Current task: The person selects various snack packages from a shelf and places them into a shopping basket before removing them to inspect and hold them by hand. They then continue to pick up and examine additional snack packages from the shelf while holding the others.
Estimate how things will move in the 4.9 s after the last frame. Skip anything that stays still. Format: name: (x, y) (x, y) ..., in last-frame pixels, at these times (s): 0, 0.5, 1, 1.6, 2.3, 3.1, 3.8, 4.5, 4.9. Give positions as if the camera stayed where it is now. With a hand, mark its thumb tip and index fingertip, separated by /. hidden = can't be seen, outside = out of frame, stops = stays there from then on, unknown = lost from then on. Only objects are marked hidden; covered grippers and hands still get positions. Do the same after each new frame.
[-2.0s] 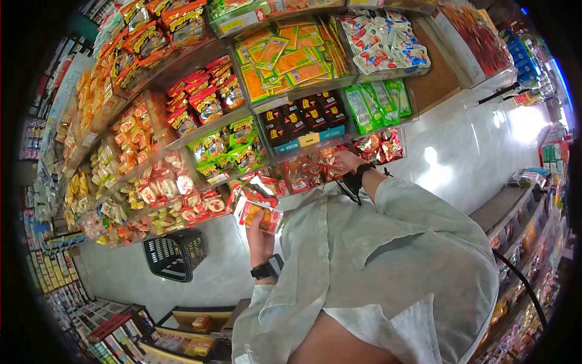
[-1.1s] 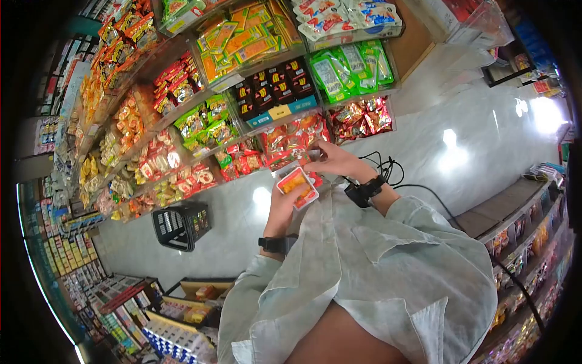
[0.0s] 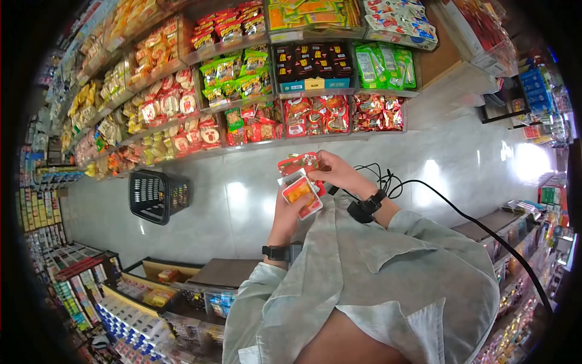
red-bordered orange snack packet: (301, 196) (269, 210) (266, 196) (289, 143) (300, 116) (257, 117) (260, 110) (256, 105) (257, 98)
red snack pouch: (300, 167) (282, 179) (289, 156) (334, 115) (321, 110) hidden hidden hidden hidden
small black and silver snack pack: hidden (257, 195) (254, 183) (290, 123) (299, 99) (273, 103) (282, 95) (304, 60) (295, 60)
orange snack sachet with yellow-green border: hidden (259, 177) (257, 165) (278, 114) (292, 91) (269, 89) (267, 84) hidden hidden
left hand: (309, 195)/(304, 179) (275, 210)/(271, 194) (272, 193)/(269, 182) (293, 138)/(292, 131) (305, 113)/(301, 108) (261, 115)/(266, 108) (264, 107)/(267, 102) (257, 101)/(257, 96) (260, 95)/(260, 90)
right hand: (311, 174)/(312, 166) (292, 180)/(290, 172) (303, 155)/(297, 144) (339, 117)/(336, 117) (319, 104)/(316, 104) (297, 96)/(292, 97) (292, 95)/(292, 98) (295, 67)/(304, 55) (291, 62)/(298, 52)

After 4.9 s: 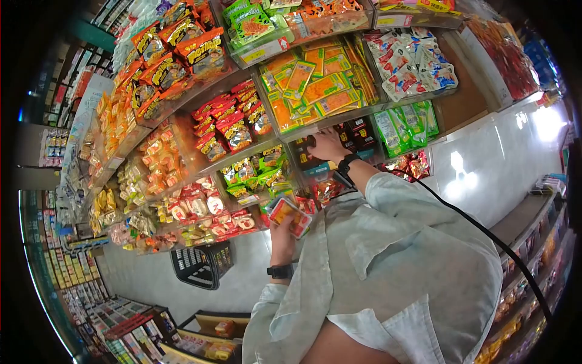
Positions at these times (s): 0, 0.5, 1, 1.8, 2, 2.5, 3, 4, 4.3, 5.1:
red-bordered orange snack packet: (289, 217) (279, 230) (279, 233) (283, 240) (287, 245) (293, 258) (353, 272) (358, 251) (319, 222) (321, 215)
orange snack sachet with yellow-green border: hidden hidden hidden (289, 208) (302, 213) (325, 230) (376, 245) (378, 214) (349, 144) (320, 90)
orange snack sachet with yellow-green border: hidden hidden hidden hidden hidden (305, 241) (366, 252) (371, 230) (333, 197) (336, 190)
left hand: (292, 214)/(290, 205) (281, 228)/(279, 219) (282, 230)/(279, 221) (288, 240)/(290, 228) (293, 245)/(296, 234) (298, 258)/(300, 249) (357, 270)/(359, 260) (365, 251)/(364, 240) (325, 221)/(327, 211) (327, 216)/(329, 204)
right hand: (309, 147)/(312, 129) (322, 147)/(334, 127) (303, 157)/(307, 135) (291, 217)/(289, 207) (302, 223)/(305, 213) (323, 235)/(325, 233) (383, 246)/(379, 245) (377, 234)/(375, 229) (351, 166)/(352, 160) (337, 199)/(338, 194)

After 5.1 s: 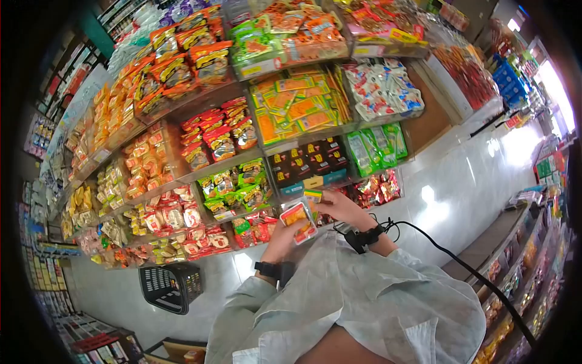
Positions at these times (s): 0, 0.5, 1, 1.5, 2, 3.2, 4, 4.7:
red-bordered orange snack packet: (298, 222) (355, 246) (358, 247) (327, 220) (277, 186) (371, 223) (394, 234) (363, 209)
small black and silver snack pack: hidden hidden hidden hidden (276, 165) (353, 226) (381, 228) (309, 157)
orange snack sachet with yellow-green border: (313, 199) (366, 222) (366, 221) (341, 193) (286, 102) hidden hidden hidden
orange snack sachet with yellow-green border: hidden hidden hidden hidden hidden (359, 249) (376, 252) (304, 177)
left hand: (305, 222)/(306, 213) (362, 246)/(362, 240) (365, 245)/(364, 239) (334, 221)/(334, 214) (279, 180)/(283, 173) (359, 234)/(359, 225) (378, 241)/(378, 235) (306, 167)/(304, 166)
right hand: (314, 206)/(315, 204) (373, 221)/(370, 218) (374, 232)/(370, 228) (351, 205)/(348, 198) (303, 169)/(301, 161) (377, 226)/(374, 218) (394, 233)/(390, 231) (366, 201)/(362, 203)

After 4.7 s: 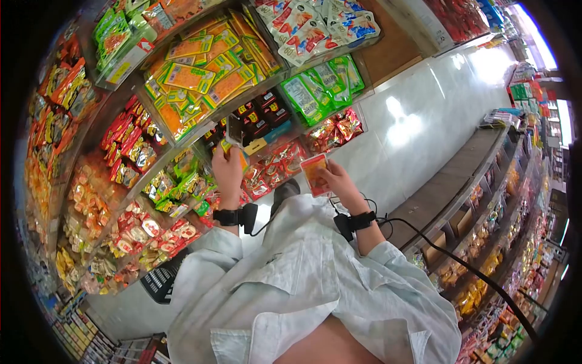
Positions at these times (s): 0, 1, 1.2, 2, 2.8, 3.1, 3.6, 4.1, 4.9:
red-bordered orange snack packet: (316, 175) (322, 163) (320, 156) (307, 132) (301, 161) (312, 161) (291, 190) (272, 218) (225, 186)
small black and silver snack pack: (235, 130) (245, 116) (243, 114) hidden hidden hidden hidden hidden hidden
orange snack sachet with yellow-green border: (236, 157) hidden hidden (317, 148) (276, 173) (282, 177) (284, 236) (292, 263) (231, 249)
left hand: (234, 145)/(233, 142) (255, 122)/(252, 114) (254, 119)/(251, 108) (319, 147)/(311, 138) (285, 176)/(279, 165) (289, 180)/(285, 170) (291, 233)/(288, 229) (300, 261)/(295, 257) (234, 253)/(230, 241)
right hand: (318, 166)/(314, 167) (318, 151)/(314, 148) (323, 145)/(319, 144) (343, 122)/(335, 119) (305, 168)/(302, 166) (303, 183)/(300, 179) (303, 229)/(300, 224) (300, 250)/(294, 243) (233, 242)/(234, 230)

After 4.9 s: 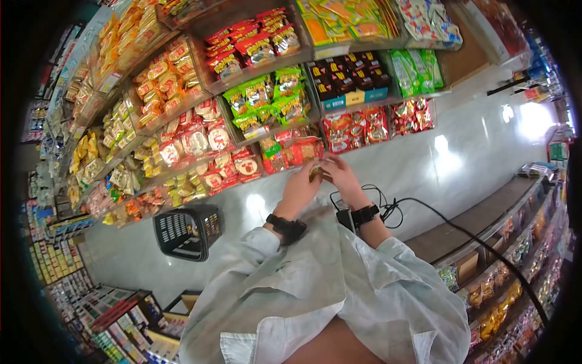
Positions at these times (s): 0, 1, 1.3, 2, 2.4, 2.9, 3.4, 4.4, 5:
orange snack sachet with yellow-green border: (316, 172) (300, 154) (356, 167) (429, 168) (423, 126) (382, 94) (398, 13) (388, 14) hidden
left hand: (320, 175)/(318, 163) (293, 155)/(290, 149) (349, 183)/(341, 183) (426, 179)/(420, 175) (415, 138)/(408, 135) (381, 110)/(376, 110) (407, 41)/(380, 14) (408, 28)/(398, 13) (399, 142)/(392, 127)
right hand: (324, 162)/(323, 156) (314, 158)/(313, 154) (366, 161)/(358, 152) (436, 163)/(429, 158) (430, 120)/(425, 119) (388, 109)/(386, 107) (413, 33)/(411, 24) (441, 118)/(437, 116) (454, 160)/(450, 157)

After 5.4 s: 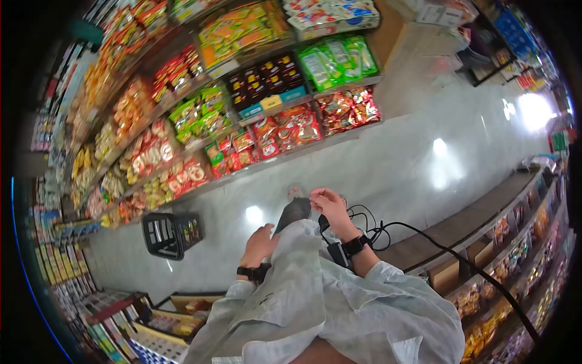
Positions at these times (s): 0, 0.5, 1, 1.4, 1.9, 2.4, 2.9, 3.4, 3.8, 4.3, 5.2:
orange snack sachet with yellow-green border: hidden hidden hidden hidden (185, 237) (185, 237) (185, 237) (185, 237) (186, 236) (181, 226) (191, 230)
left hand: (278, 236)/(273, 227) (256, 270)/(254, 260) (217, 305)/(215, 301) (204, 307)/(204, 306) (177, 288)/(179, 287) (158, 271)/(161, 271) (170, 266)/(172, 268) (170, 265)/(171, 266) stops
right hand: (315, 195)/(313, 194) (250, 249)/(250, 245) (199, 283)/(201, 282) (163, 276)/(165, 275) (145, 257)/(147, 258) (136, 242)/(137, 241) (165, 245)/(166, 245) (181, 240)/(179, 231) (185, 238)/(185, 233) (181, 229)/(181, 225) (192, 238)/(194, 233)

